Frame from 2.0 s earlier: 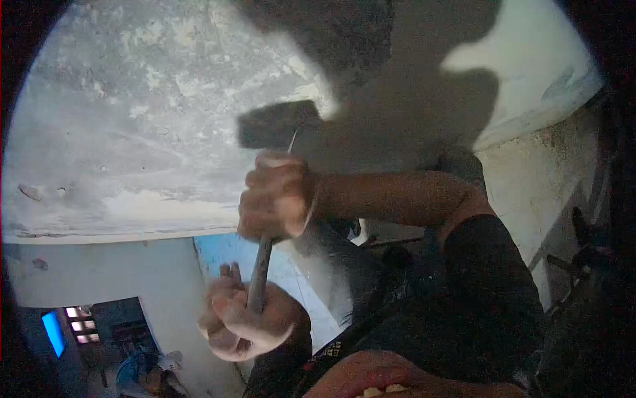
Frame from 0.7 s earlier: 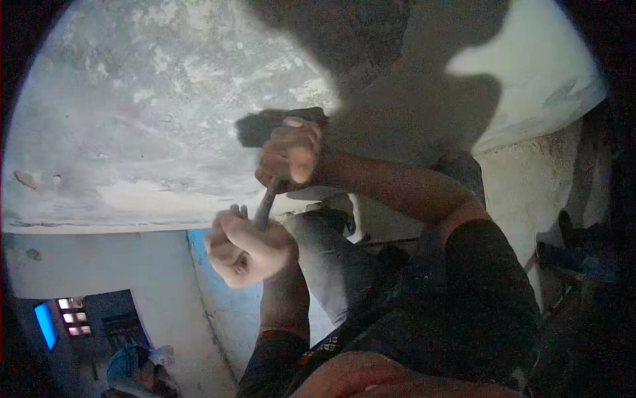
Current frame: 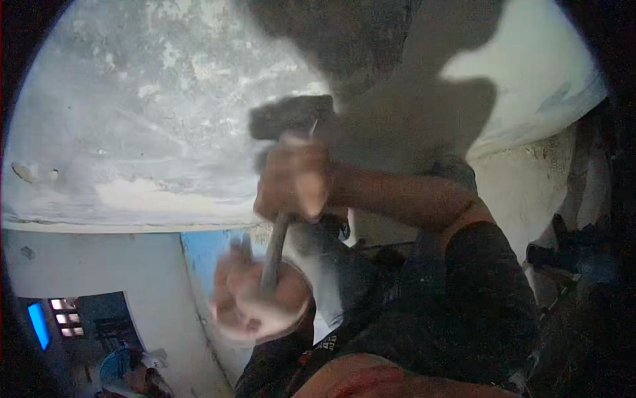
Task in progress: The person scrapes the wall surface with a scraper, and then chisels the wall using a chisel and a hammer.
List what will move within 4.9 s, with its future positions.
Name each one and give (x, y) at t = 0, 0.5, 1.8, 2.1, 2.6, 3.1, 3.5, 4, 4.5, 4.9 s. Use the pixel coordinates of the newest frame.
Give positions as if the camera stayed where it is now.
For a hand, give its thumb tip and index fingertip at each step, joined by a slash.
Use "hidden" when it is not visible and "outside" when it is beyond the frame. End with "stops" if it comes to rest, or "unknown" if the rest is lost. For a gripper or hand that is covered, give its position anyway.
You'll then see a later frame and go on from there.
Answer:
metal crowbar with chisel tip: (281, 227) (280, 218) (262, 189) (270, 217) (280, 188) (262, 188) (280, 184) (267, 187) (261, 191) (268, 176)
left hand: (230, 267)/(230, 268) (228, 247)/(236, 248) (210, 233)/(212, 231) (230, 224)/(220, 229) (229, 216)/(235, 218) (228, 240)/(212, 231) (241, 230)/(241, 233) (240, 230)/(235, 228) (235, 219)/(219, 214) (232, 206)/(224, 203)
right hand: (265, 182)/(276, 178) (268, 195)/(279, 198) (251, 210)/(265, 203) (262, 177)/(276, 174) (264, 175)/(270, 177) (263, 176)/(278, 175) (273, 178)/(277, 172) (256, 182)/(269, 177) (267, 171)/(277, 170) (260, 180)/(279, 173)

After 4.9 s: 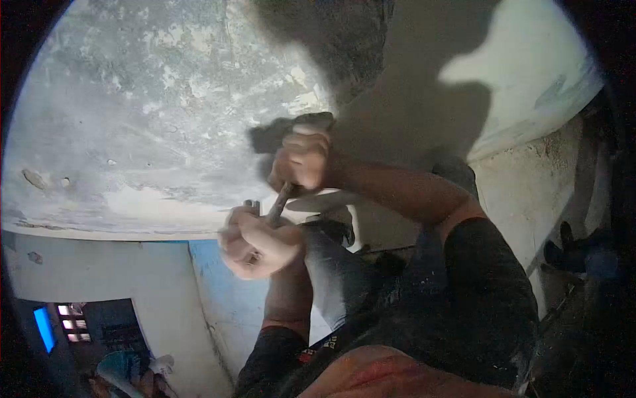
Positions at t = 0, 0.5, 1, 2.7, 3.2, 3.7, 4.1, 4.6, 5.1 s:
metal crowbar with chisel tip: (284, 195) (284, 215) (303, 231) (297, 215) (321, 231) (307, 203) (326, 220) (323, 213) (305, 215)
left hand: (250, 226)/(240, 223) (272, 234)/(262, 237) (271, 226)/(264, 222) (273, 235)/(271, 231) (283, 232)/(266, 226) (278, 231)/(267, 231) (283, 254)/(260, 259) (315, 239)/(297, 237) (287, 236)/(277, 236)
right hand: (276, 198)/(296, 191) (276, 204)/(295, 198) (285, 208)/(295, 200) (289, 199)/(302, 192) (304, 206)/(316, 199) (300, 194)/(314, 188) (305, 206)/(309, 200) (309, 229)/(320, 216) (297, 202)/(310, 193)

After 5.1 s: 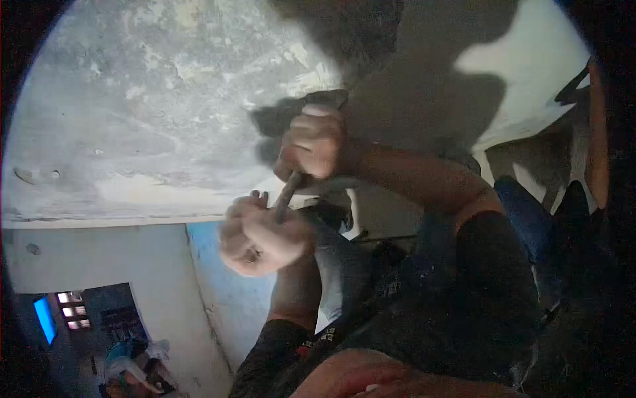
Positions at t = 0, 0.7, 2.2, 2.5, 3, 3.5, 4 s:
metal crowbar with chisel tip: (291, 185) (297, 184) (278, 223) (283, 242) (275, 206) (281, 236) (271, 212)
left hand: (269, 208)/(258, 207) (271, 230)/(245, 227) (264, 245)/(249, 236) (262, 231)/(243, 238) (246, 231)/(238, 231) (248, 241)/(230, 243) (222, 222)/(209, 218)
right hand: (284, 171)/(298, 161) (279, 185)/(293, 179) (273, 222)/(287, 218) (261, 169)/(271, 164) (269, 196)/(277, 192) (262, 183)/(269, 182) (262, 196)/(269, 187)

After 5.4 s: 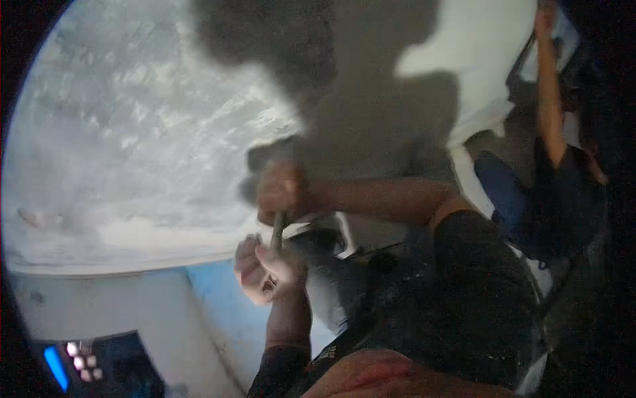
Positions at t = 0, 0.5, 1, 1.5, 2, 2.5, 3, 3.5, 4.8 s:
metal crowbar with chisel tip: (278, 223) hidden hidden hidden (266, 238) (249, 204) (274, 192) (268, 180) (264, 168)
left hand: (250, 242)/(258, 256) (353, 210)/(353, 220) (350, 214)/(348, 220) (343, 214)/(341, 225) (234, 267)/(250, 283) (221, 239)/(216, 242) (232, 236)/(231, 246) (223, 224)/(215, 225) (214, 222)/(210, 228)
right hand: (258, 215)/(271, 209) (357, 229)/(360, 220) (354, 236)/(353, 224) (350, 228)/(349, 217) (256, 222)/(273, 214) (253, 195)/(270, 191) (267, 173)/(293, 172) (261, 162)/(286, 161) (241, 187)/(255, 175)

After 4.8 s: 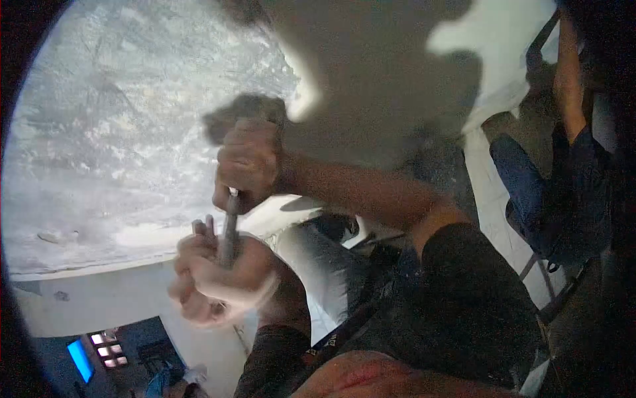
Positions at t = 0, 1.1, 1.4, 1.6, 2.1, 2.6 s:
metal crowbar with chisel tip: (233, 206) (252, 250) (254, 257) (232, 267) (237, 258) (234, 257)
left hand: (187, 268)/(187, 270) (212, 248)/(202, 261) (211, 271)/(211, 279) (201, 284)/(204, 289) (203, 260)/(197, 268) (195, 254)/(196, 254)
right hand: (220, 218)/(231, 206) (242, 223)/(253, 215) (227, 244)/(238, 236) (222, 244)/(235, 239) (227, 226)/(240, 223) (226, 234)/(236, 224)

